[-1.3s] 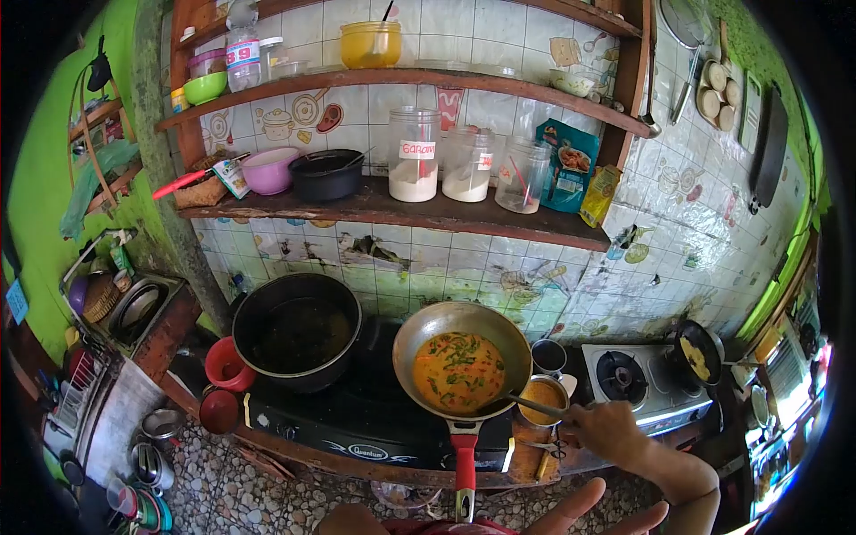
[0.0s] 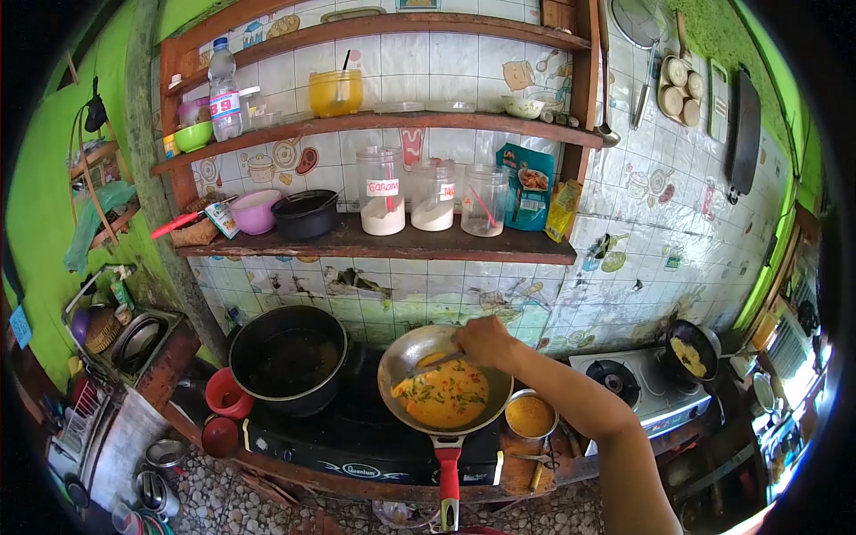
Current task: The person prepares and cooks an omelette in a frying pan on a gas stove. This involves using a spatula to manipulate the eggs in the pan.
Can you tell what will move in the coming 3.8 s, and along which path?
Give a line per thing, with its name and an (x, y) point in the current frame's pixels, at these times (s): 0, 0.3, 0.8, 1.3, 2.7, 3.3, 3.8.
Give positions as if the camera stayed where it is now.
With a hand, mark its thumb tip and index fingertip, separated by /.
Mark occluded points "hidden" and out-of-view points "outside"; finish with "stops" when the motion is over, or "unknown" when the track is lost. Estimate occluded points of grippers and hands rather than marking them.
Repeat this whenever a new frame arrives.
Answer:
metal spatula with black handle: (439, 364) (484, 392) (500, 413) (500, 372) (507, 381) stops
clear unlabeled seasoning jar: (484, 201) (484, 201) (484, 201) (487, 198) (443, 382) (430, 369) (421, 372)
small red plastic spoon: (483, 207) (483, 207) (483, 207) (488, 210) (448, 397) (486, 396) (516, 395)
left hand: (291, 511)/(311, 492) (296, 507)/(316, 492) (330, 377)/(337, 362) (501, 228)/(472, 195) (446, 399)/(434, 361) (417, 379)/(445, 359) (428, 384)/(451, 376)
right hand: (468, 353)/(467, 345) (525, 397)/(521, 390) (539, 426)/(532, 418) (528, 400)/(533, 387) (482, 431)/(487, 400) (504, 400)/(503, 389) (540, 407)/(543, 399)

